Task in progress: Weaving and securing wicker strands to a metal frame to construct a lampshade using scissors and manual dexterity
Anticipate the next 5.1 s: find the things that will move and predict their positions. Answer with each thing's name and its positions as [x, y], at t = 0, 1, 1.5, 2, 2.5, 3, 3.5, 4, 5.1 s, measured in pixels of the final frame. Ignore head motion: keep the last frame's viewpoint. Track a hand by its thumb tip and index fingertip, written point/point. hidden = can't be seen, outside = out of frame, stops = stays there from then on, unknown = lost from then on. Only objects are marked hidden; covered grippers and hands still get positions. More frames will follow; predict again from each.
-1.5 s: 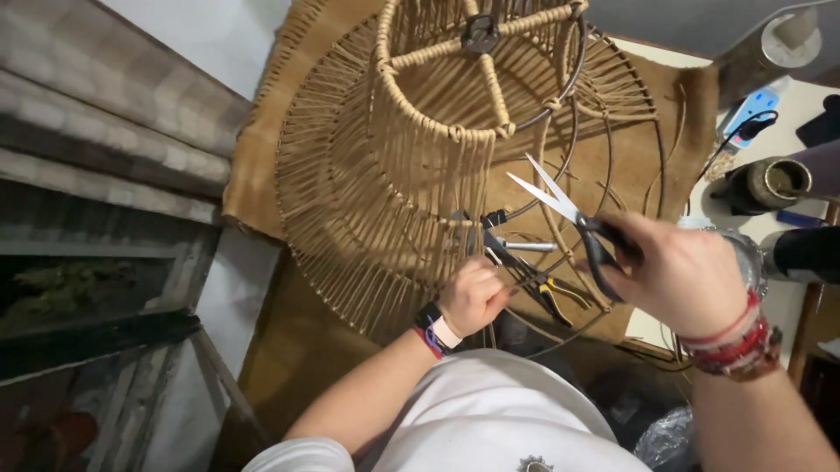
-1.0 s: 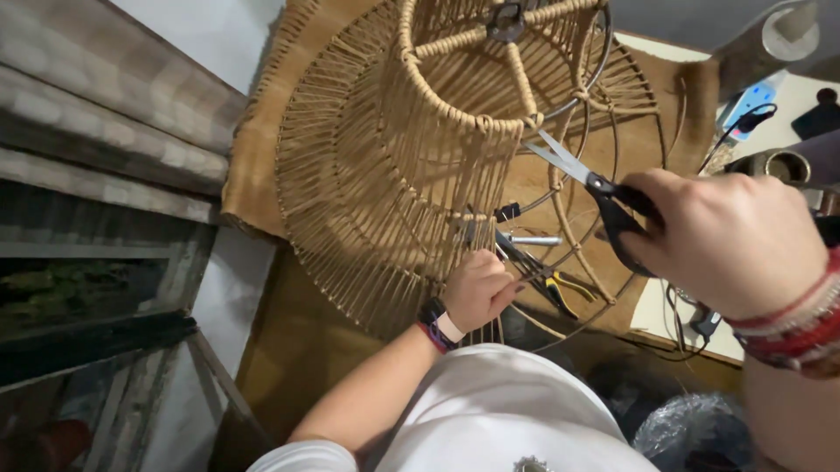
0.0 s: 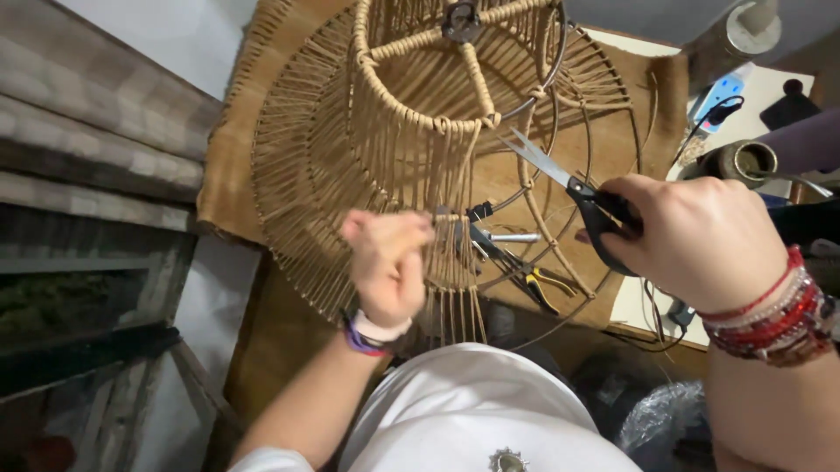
black-handled scissors: [576, 187] [505, 164] [562, 205] [674, 277] [695, 282] [719, 278] [751, 267] [823, 324] [681, 240]
long tan wicker strand: hidden [583, 240] [601, 342] [598, 229] [576, 160] [578, 139] stops
short piece of tan paper wicker: hidden hidden hidden hidden hidden hidden hidden [735, 291] [616, 249]
left hand: [407, 242]/[431, 240] [479, 126]/[485, 125] [493, 199]/[500, 197] [561, 299]/[573, 292] [580, 232]/[562, 211] [582, 201]/[569, 203] [634, 210]/[627, 209] [742, 300]/[744, 258] [620, 257]/[617, 231]
right hand: [600, 228]/[612, 198] [518, 200]/[545, 155] [583, 240]/[597, 210] [656, 303]/[668, 297] [691, 310]/[691, 293] [708, 308]/[710, 293] [742, 306]/[736, 286] [839, 362]/[781, 342] [661, 278]/[656, 262]

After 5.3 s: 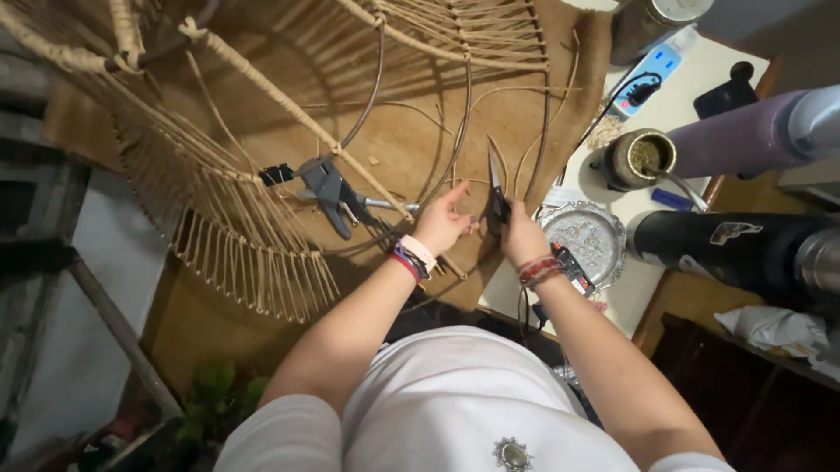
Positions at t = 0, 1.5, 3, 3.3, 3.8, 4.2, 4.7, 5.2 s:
black-handled scissors: [496, 191] [502, 232] stops
short piece of tan paper wicker: [474, 220] [602, 382] [616, 420] [607, 401] [595, 390] [590, 383] [600, 399] [604, 431]
left hand: [473, 221]/[468, 184] [580, 359]/[590, 365] [607, 419]/[605, 406] [608, 426]/[614, 425] [603, 418]/[607, 414] [599, 408]/[593, 402] [601, 406]/[600, 398] [621, 455]/[618, 447]
right hand: [502, 228]/[509, 212] [626, 398]/[629, 397] [639, 433]/[634, 439] [615, 397]/[600, 393] [602, 379]/[591, 386] [600, 379]/[584, 374] [609, 390]/[615, 399] [619, 422]/[611, 420]

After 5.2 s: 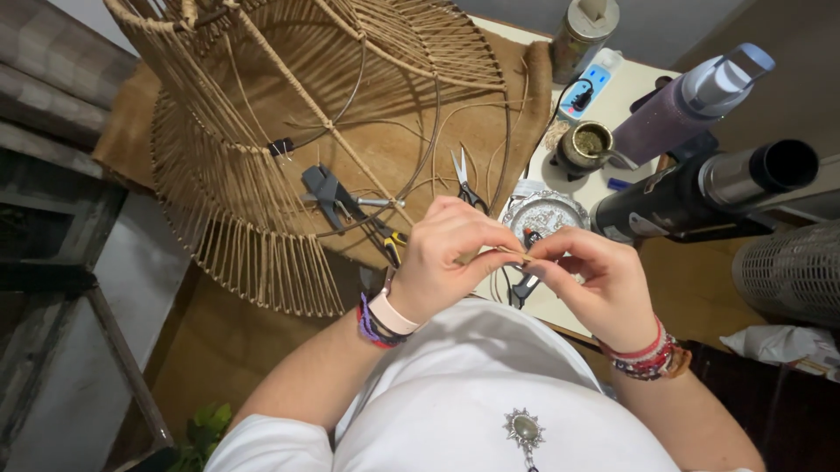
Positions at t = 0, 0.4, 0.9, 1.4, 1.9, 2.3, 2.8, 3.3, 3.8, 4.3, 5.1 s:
short piece of tan paper wicker: [517, 254] [518, 258] [513, 246] [512, 245] [506, 246] [506, 251] [503, 243] [488, 242] [492, 248] [497, 259] [498, 258]
left hand: [522, 252]/[520, 248] [518, 252]/[521, 250] [511, 253]/[514, 244] [504, 251]/[503, 244] [503, 256]/[505, 247] [504, 259]/[507, 256] [502, 259]/[502, 260] [489, 260]/[489, 262] [501, 266]/[496, 271] [506, 270]/[507, 264] [505, 265]/[498, 301]
right hand: [534, 260]/[528, 260] [538, 260]/[531, 270] [532, 242]/[528, 247] [533, 243]/[526, 240] [522, 243]/[518, 247] [520, 248]/[515, 255] [523, 241]/[515, 242] [512, 246]/[510, 248] [499, 236]/[509, 244] [497, 234]/[506, 237] [499, 224]/[507, 238]

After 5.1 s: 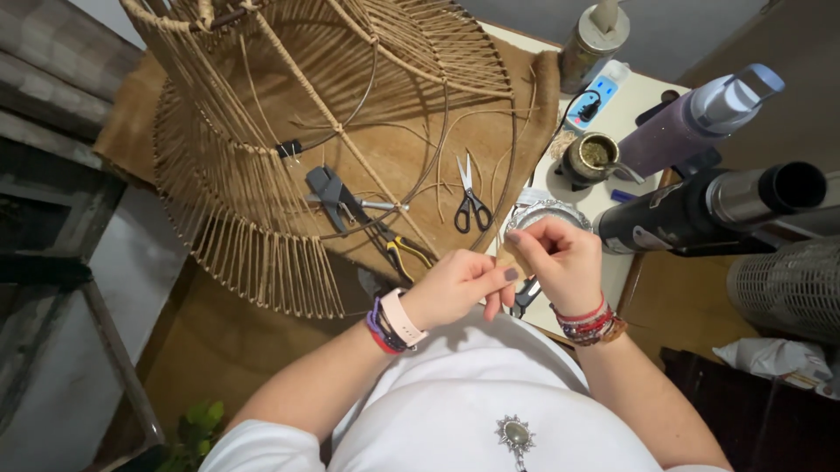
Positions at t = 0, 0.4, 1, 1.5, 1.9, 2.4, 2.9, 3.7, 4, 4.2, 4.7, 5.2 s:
black-handled scissors: [469, 193] [469, 193] [469, 193] [469, 193] [469, 193] [468, 194] [488, 198] [511, 254] [509, 254] [506, 252] [497, 243] [488, 221]
short piece of tan paper wicker: [508, 265] [503, 269] [482, 261] [474, 246] [466, 237] [444, 187] [452, 190] [479, 213] [477, 216] [472, 217] [462, 212] [456, 200]
left hand: [516, 272]/[508, 308] [496, 256]/[492, 280] [473, 249]/[461, 273] [480, 254]/[478, 281] [454, 225]/[446, 250] [436, 178]/[437, 176] [444, 194]/[444, 186] [490, 226]/[484, 192] [488, 228]/[482, 195] [485, 228]/[478, 196] [476, 221]/[470, 189] [467, 208]/[462, 176]
right hand: [509, 230]/[516, 244] [501, 237]/[509, 249] [476, 237]/[486, 235] [476, 222]/[486, 232] [468, 208]/[474, 214] [476, 226]/[482, 209] [490, 221]/[493, 208] [498, 311]/[496, 265] [495, 303]/[497, 265] [491, 300]/[495, 265] [485, 289]/[489, 265] [475, 257]/[479, 240]

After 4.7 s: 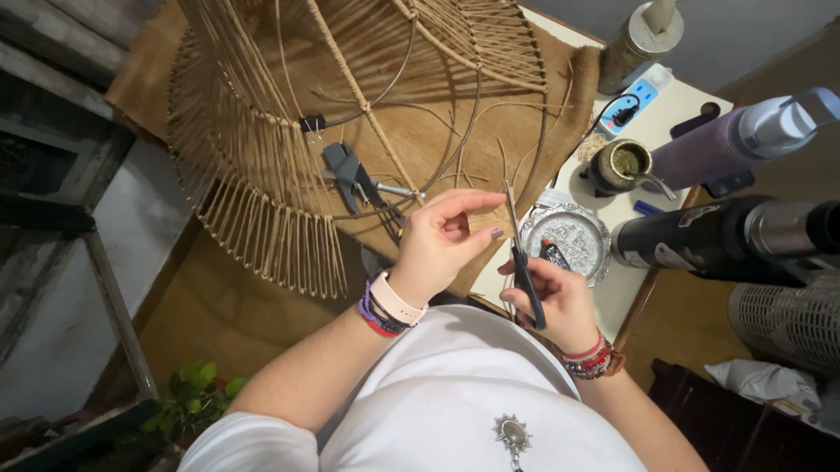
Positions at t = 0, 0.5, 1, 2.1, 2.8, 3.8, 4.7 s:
black-handled scissors: [517, 249] [511, 225] [545, 184] [537, 241] [533, 236] [540, 232] [564, 266]
short piece of tan paper wicker: [491, 218] [484, 203] [483, 213] [516, 194] [522, 194] [499, 194] [530, 229]
left hand: [504, 228]/[502, 195] [494, 213]/[494, 180] [488, 207]/[466, 180] [498, 213]/[498, 177] [508, 212]/[507, 175] [491, 225]/[493, 176] [504, 257]/[530, 213]
right hand: [500, 294]/[507, 271] [494, 261]/[499, 243] [499, 213]/[520, 186] [519, 281]/[516, 245] [506, 275]/[514, 252] [534, 265]/[526, 254] [575, 312]/[559, 280]

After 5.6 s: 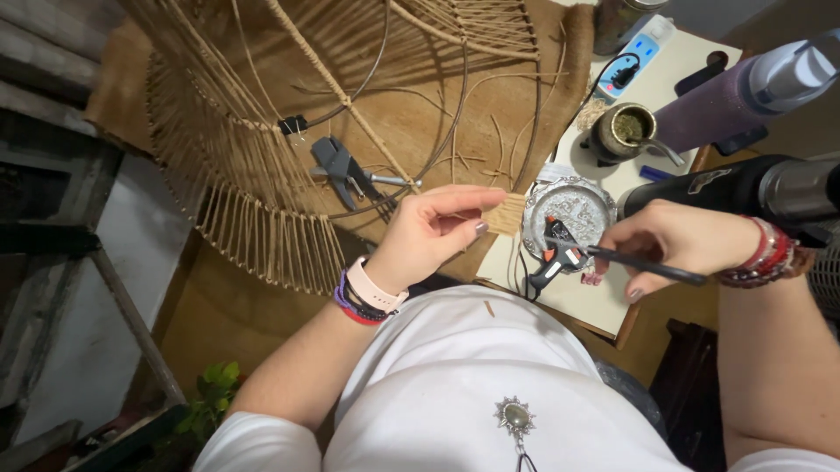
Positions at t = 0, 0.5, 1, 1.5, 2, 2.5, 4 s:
black-handled scissors: [597, 252] [576, 247] [570, 245] [563, 243] [562, 211] [505, 174] [538, 212]
short piece of tan paper wicker: [505, 214] [522, 233] [518, 234] [515, 230] [474, 180] [456, 176] [515, 222]
small flat tan paper strip: hidden hidden hidden [510, 248] [476, 203] [471, 183] [507, 231]
left hand: [480, 225]/[500, 199] [493, 249]/[519, 221] [492, 251]/[516, 224] [489, 249]/[512, 222] [465, 211]/[472, 175] [462, 200]/[457, 169] [574, 450]/[585, 448]
right hand: [626, 300]/[595, 279] [602, 299]/[581, 270] [591, 298]/[571, 265] [583, 289]/[572, 260] [564, 245]/[570, 239] [502, 209]/[514, 187] [553, 438]/[579, 439]

